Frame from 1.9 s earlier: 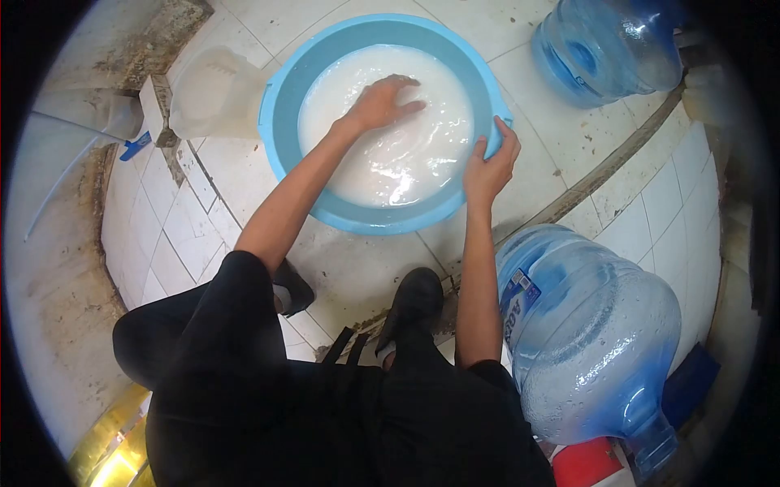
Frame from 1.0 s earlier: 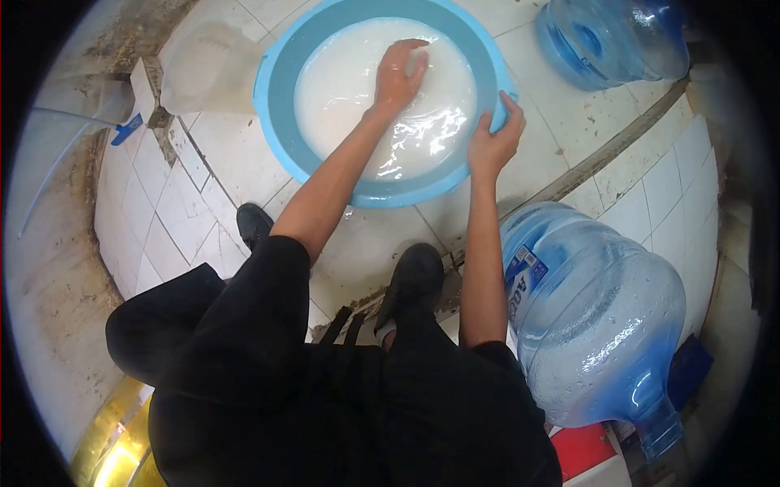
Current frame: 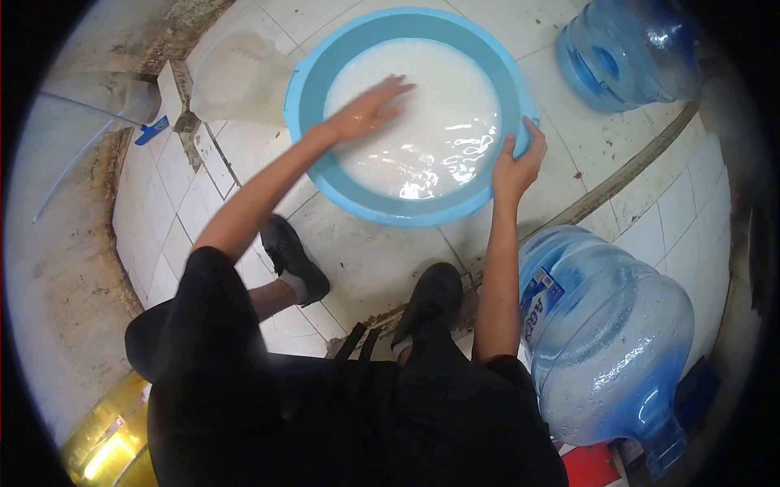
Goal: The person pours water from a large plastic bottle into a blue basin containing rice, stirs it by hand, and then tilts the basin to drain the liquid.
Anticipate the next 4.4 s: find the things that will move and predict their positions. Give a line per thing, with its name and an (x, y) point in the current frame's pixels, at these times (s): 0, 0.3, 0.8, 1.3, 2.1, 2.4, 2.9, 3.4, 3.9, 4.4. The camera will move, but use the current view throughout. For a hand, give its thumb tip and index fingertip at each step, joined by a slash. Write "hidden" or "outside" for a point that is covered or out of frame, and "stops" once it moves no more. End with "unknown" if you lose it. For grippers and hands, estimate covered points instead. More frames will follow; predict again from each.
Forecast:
blue plastic basin with rice: (412, 117) (408, 117) (410, 116) (410, 116) (409, 122) (409, 146) (409, 174) (398, 168) (393, 158) (393, 155)
left hand: (403, 111)/(413, 88) (432, 111)/(433, 79) (350, 182)/(322, 185) (439, 143)/(437, 109) (363, 218)/(368, 212) (357, 242)/(364, 234) (348, 272)/(352, 258) (328, 254)/(341, 240) (319, 237)/(333, 227) (314, 228)/(330, 217)
right hand: (511, 137)/(527, 120) (511, 137)/(527, 119) (512, 138)/(527, 121) (515, 141)/(542, 132) (443, 211)/(441, 210) (444, 240)/(442, 241) (443, 272)/(430, 273) (431, 270)/(422, 264) (431, 258)/(423, 247) (432, 248)/(428, 235)

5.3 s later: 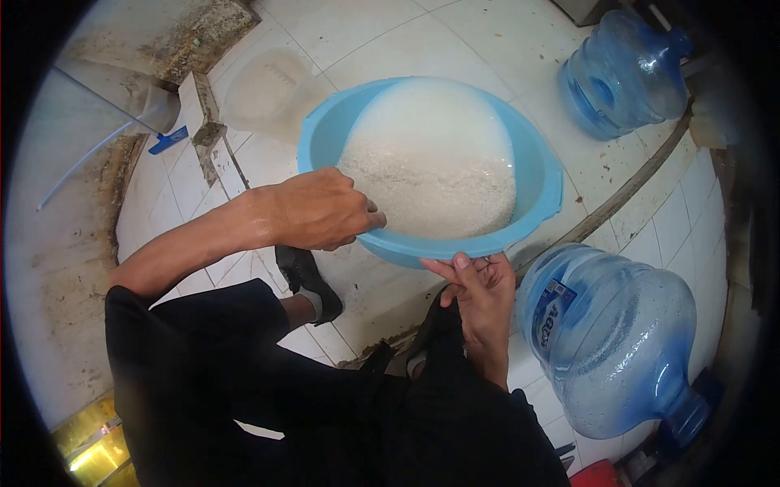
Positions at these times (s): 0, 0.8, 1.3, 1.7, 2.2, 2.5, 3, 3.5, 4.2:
blue plastic basin with rice: (429, 169) (428, 165) (430, 162) (433, 160) (434, 158) (435, 156) (447, 158) (451, 165) (440, 181)
left hand: (349, 230)/(358, 220) (341, 224)/(360, 211) (343, 210)/(355, 201) (344, 198)/(353, 190) (337, 193)/(353, 182) (338, 186)/(356, 177) (336, 183)/(351, 177) (328, 191)/(349, 186) (322, 200)/(352, 190)
right hand: (462, 252)/(457, 239) (461, 246)/(455, 237) (462, 241)/(448, 241) (465, 234)/(447, 227) (466, 232)/(450, 214) (468, 227)/(453, 206) (469, 225)/(454, 208) (461, 237)/(443, 226) (471, 252)/(435, 249)

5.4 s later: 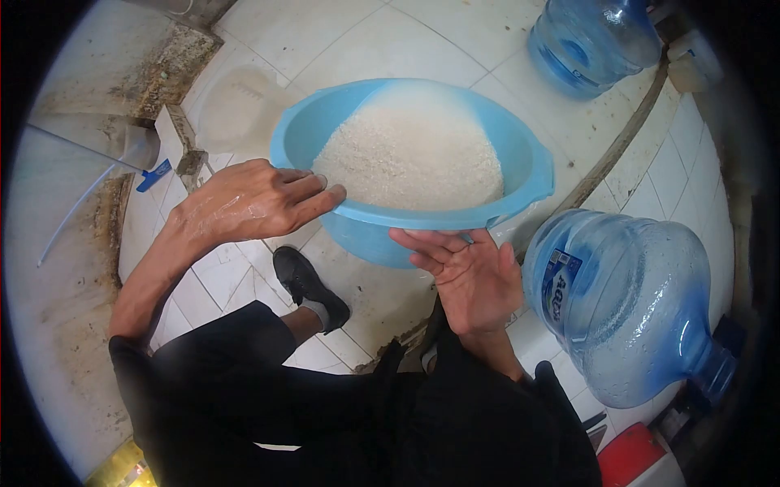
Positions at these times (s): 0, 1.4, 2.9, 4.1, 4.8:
blue plastic basin with rice: (411, 163) (421, 150) (427, 148) (436, 158) (428, 160)
left hand: (300, 203)/(333, 189) (314, 184)/(345, 172) (307, 175)/(347, 168) (307, 169)/(380, 163) (305, 172)/(373, 165)
right hand: (513, 245)/(442, 211) (547, 257)/(452, 188) (562, 267)/(461, 183) (575, 279)/(473, 186) (569, 268)/(467, 181)

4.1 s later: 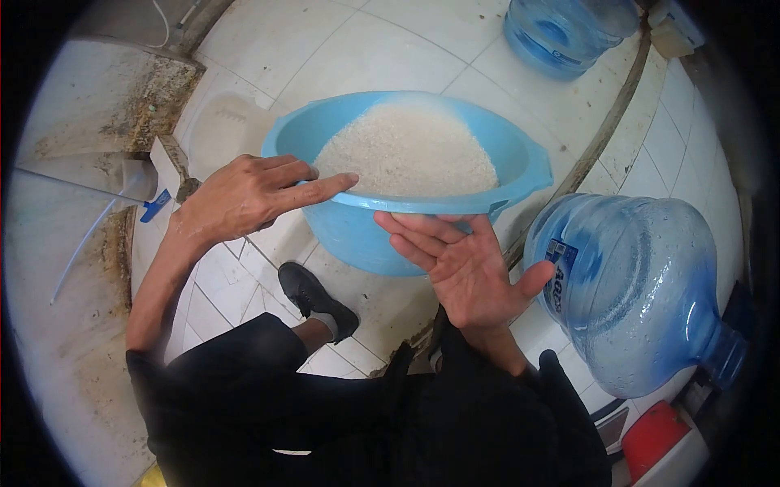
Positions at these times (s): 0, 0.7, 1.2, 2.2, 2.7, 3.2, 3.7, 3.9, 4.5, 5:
blue plastic basin with rice: (406, 167) (398, 170) (401, 166) (401, 159) (403, 154) (407, 153) (408, 153) (407, 152) stops
left hand: (288, 191)/(354, 179) (288, 195)/(348, 181) (285, 190)/(348, 175) (282, 188)/(353, 167) (280, 184)/(354, 161) (275, 174)/(351, 159) (278, 172)/(347, 161) (278, 174)/(343, 163) (292, 169)/(343, 157) (292, 162)/(335, 151)

